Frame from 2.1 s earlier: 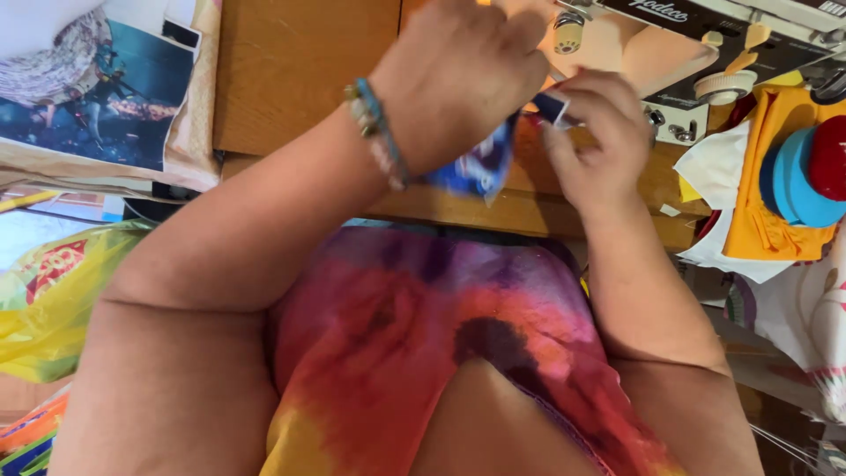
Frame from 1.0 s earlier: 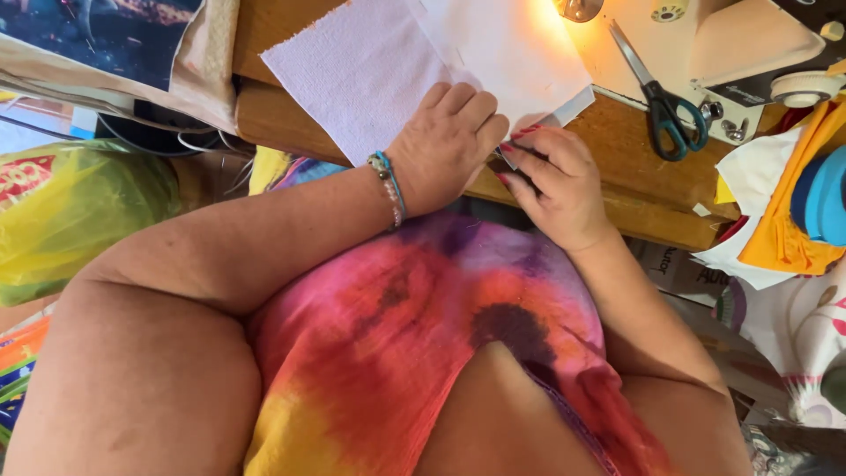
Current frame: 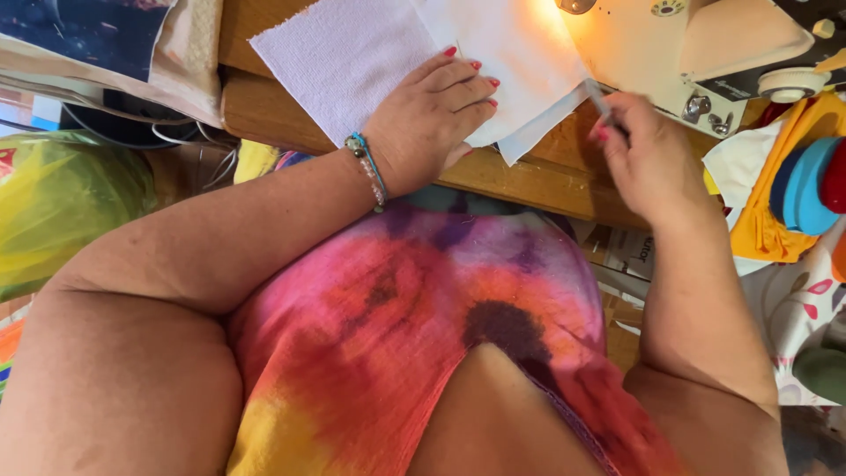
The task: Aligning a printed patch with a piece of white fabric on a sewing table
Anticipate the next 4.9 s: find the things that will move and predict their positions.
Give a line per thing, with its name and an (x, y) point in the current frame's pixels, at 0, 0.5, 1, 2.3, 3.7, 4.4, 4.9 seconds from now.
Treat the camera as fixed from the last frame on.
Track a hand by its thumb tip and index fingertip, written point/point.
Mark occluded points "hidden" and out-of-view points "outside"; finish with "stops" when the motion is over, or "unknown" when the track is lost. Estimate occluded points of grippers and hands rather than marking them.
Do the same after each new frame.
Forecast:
blue printed cartoon patch: (542, 126) (542, 126) (542, 126) (578, 114) (561, 222) (496, 165) (497, 164)
white fabric piece: (410, 59) (410, 59) (410, 59) (455, 66) (506, 165) (468, 83) (431, 23)
black and teal scissors: (619, 124) (576, 147) (649, 78) (660, 112) stops
left hand: (470, 151)/(495, 105) (468, 155)/(495, 105) (485, 164)/(496, 116) (496, 135)/(497, 132) (452, 130)/(497, 91) unknown
right hand: (614, 137)/(602, 104) (533, 148)/(544, 137) (599, 93)/(617, 60) (511, 154)/(516, 150) (554, 186)/(549, 181) (574, 124)/(573, 122) (564, 121)/(579, 104)

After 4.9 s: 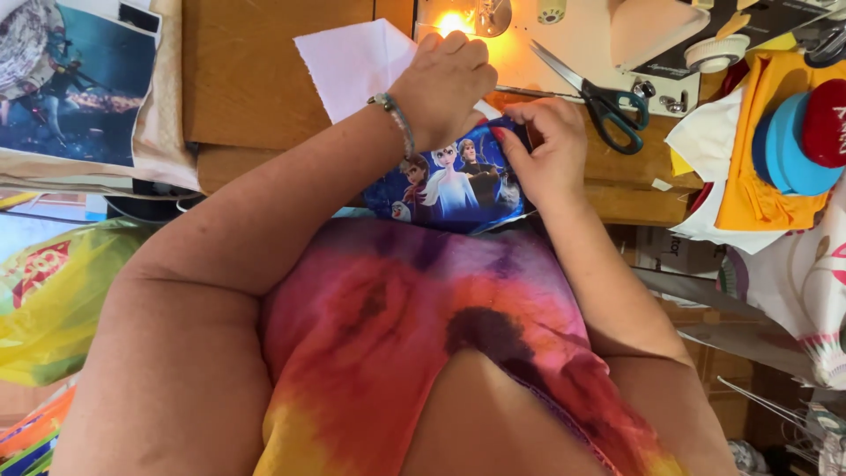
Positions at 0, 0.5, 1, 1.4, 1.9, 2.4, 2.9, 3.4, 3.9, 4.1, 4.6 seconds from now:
white fabric piece: (364, 69) (360, 73) (414, 170) (421, 173) (418, 173) (405, 175) (410, 177) (408, 180) (407, 183) (407, 179) (369, 181)
black and teal scissors: (595, 99) (595, 99) (595, 99) (595, 99) (595, 99) (579, 88) (547, 142) (532, 160) (528, 156) (545, 146) (591, 105)
left hand: (481, 115)/(479, 91) (492, 99)/(480, 101) (473, 110)/(472, 119) (464, 110)/(461, 127) (465, 117)/(463, 131) (451, 138)/(425, 143) (445, 139)/(451, 142) (446, 146)/(453, 147) (448, 146)/(456, 146) (445, 142)/(451, 143) (441, 145)/(435, 156)
right hand: (500, 129)/(508, 111) (510, 108)/(511, 115) (464, 131)/(465, 133) (480, 118)/(476, 119) (478, 124)/(469, 121) (559, 93)/(559, 58) (531, 135)/(533, 125) (494, 156)/(507, 144) (486, 152)/(499, 140) (502, 139)/(514, 128) (523, 71)/(526, 76)

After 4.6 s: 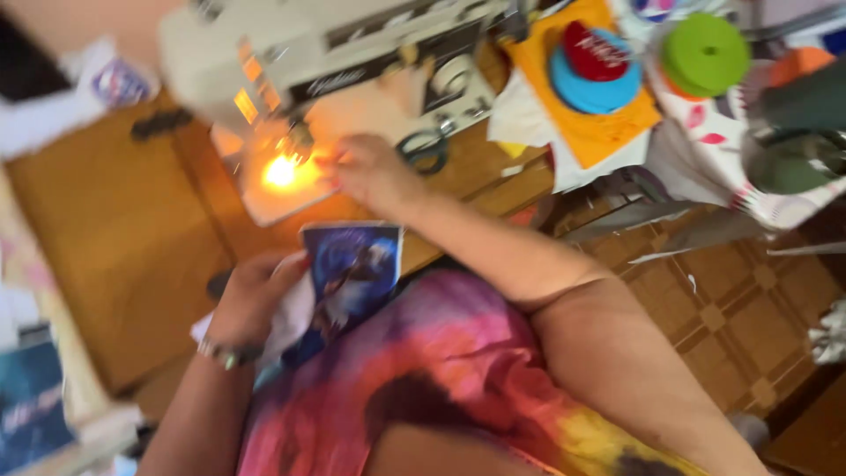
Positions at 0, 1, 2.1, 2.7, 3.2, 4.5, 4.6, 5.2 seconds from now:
blue printed cartoon patch: (348, 278) (338, 276) (337, 278) (338, 278) (337, 275) (345, 255) (342, 238) (340, 277)
white fabric piece: (284, 317) (284, 314) (282, 315) (282, 317) (281, 319) (288, 303) (286, 284) (310, 293)
left hand: (305, 261)/(311, 270) (291, 258)/(302, 260) (290, 260)/(299, 260) (290, 260)/(299, 261) (290, 259)/(300, 261) (288, 253)/(291, 257) (293, 237)/(292, 243) (306, 250)/(312, 245)
right hand: (323, 175)/(331, 174) (611, 33)/(612, 33) (627, 38)/(627, 46) (648, 33)/(648, 35) (621, 41)/(619, 43) unknown

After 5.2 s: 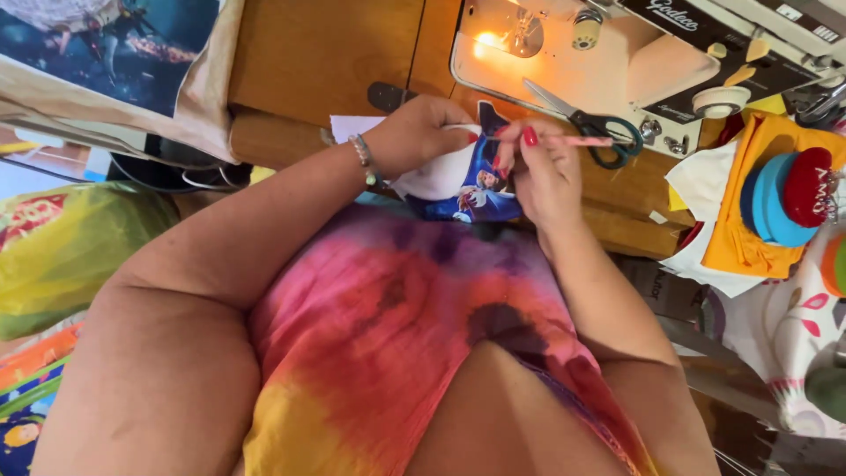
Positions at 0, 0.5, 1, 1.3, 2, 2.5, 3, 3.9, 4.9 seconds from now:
pink seam ripper: (562, 140) (540, 146) (535, 145) (541, 147) (533, 141) stops
right hand: (529, 135)/(507, 132) (505, 134)/(499, 130) (497, 137)/(490, 132) (505, 135)/(498, 130) (496, 135)/(489, 128) (509, 128)/(499, 125) (501, 144)/(490, 144) (494, 135)/(487, 130) (498, 134)/(492, 131)

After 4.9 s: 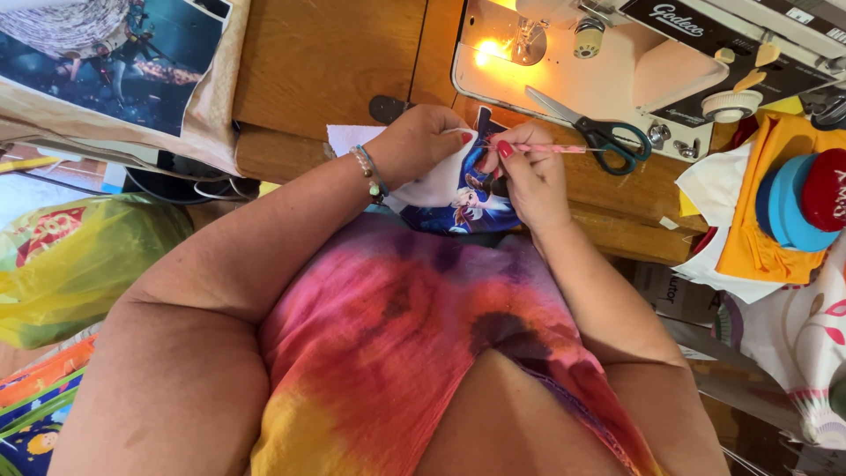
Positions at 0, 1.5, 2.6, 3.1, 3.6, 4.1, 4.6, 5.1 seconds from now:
blue printed cartoon patch: (469, 193) (469, 193) (467, 192) (477, 178) (469, 193) stops
pink seam ripper: (542, 148) (539, 155) (537, 155) (521, 166) (494, 167) (510, 177) (506, 143) (512, 148)
left hand: (462, 140)/(468, 143) (462, 140)/(468, 145) (466, 146)/(470, 145) (466, 141)/(468, 144) (463, 136)/(466, 141) (466, 139)/(469, 146) (471, 119)/(470, 126) (475, 124)/(469, 127)
right hand: (500, 143)/(495, 140) (497, 149)/(489, 145) (496, 150)/(489, 143) (478, 184)/(472, 186) (477, 169)/(489, 144) (482, 161)/(483, 154) (480, 122)/(479, 128) (475, 134)/(476, 141)

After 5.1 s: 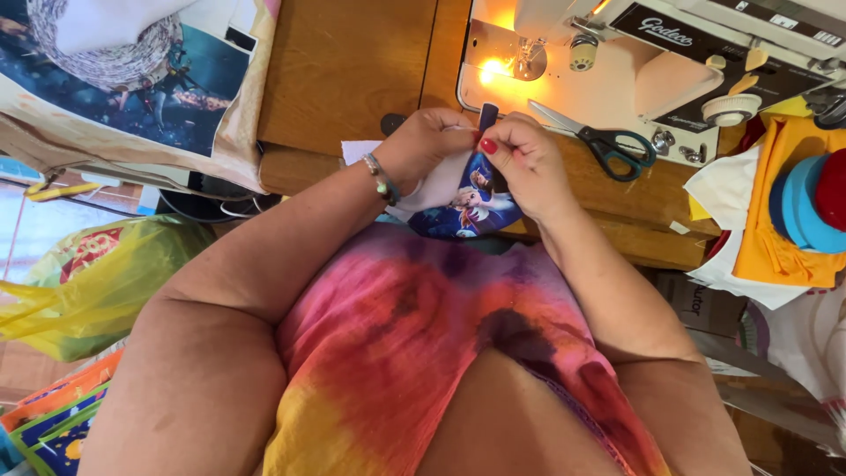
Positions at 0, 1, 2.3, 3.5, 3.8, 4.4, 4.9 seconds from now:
blue printed cartoon patch: (473, 196) (470, 200) (479, 202) (481, 208) (476, 203) (490, 189) (499, 209)
white fabric piece: (431, 185) (431, 183) (433, 193) (445, 195) (468, 176) (429, 176) (482, 178)
pink seam ripper: (516, 153) (503, 133) (510, 176) (514, 237) (511, 240) (534, 190) (550, 153)
left hand: (480, 134)/(475, 136) (466, 131)/(468, 138) (474, 149)/(475, 154) (471, 168)/(476, 175) (473, 152)/(475, 154) (477, 163)/(472, 155) (484, 189)/(479, 185)
right hand: (479, 141)/(481, 148) (475, 128)/(473, 134) (510, 159)/(503, 155) (496, 177)/(487, 178) (498, 185)/(492, 189) (505, 177)/(497, 194) (502, 179)/(505, 180)

